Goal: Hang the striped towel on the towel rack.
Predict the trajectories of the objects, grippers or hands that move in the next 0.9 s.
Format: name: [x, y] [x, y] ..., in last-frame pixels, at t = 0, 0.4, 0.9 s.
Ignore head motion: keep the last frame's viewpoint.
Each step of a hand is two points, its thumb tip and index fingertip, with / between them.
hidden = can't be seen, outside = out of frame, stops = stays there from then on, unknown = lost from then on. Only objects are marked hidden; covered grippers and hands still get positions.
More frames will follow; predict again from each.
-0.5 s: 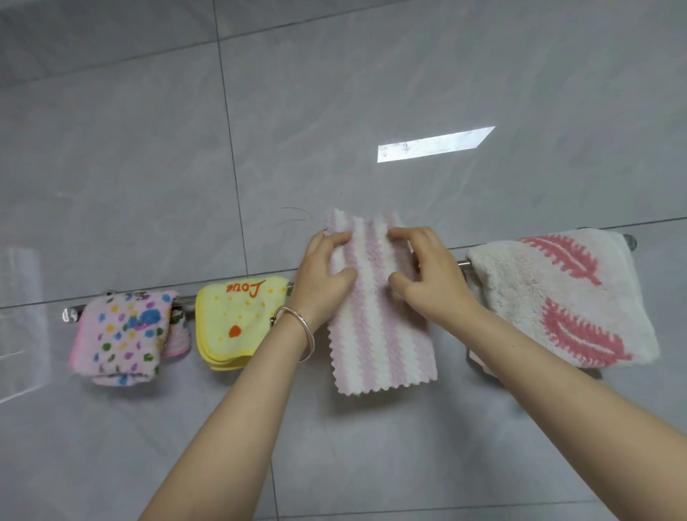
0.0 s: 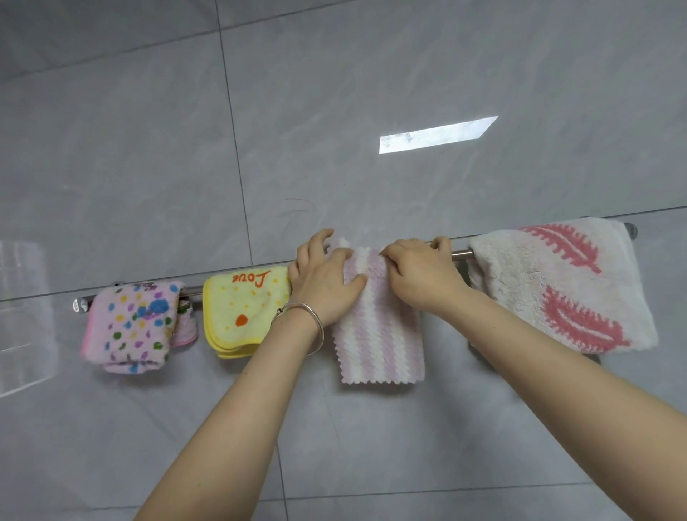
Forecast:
left hand: [363, 271]/[354, 252] [358, 260]/[361, 256] [346, 244]/[351, 241]
right hand: [394, 255]/[385, 263] [383, 248]/[391, 257] [382, 236]/[377, 237]

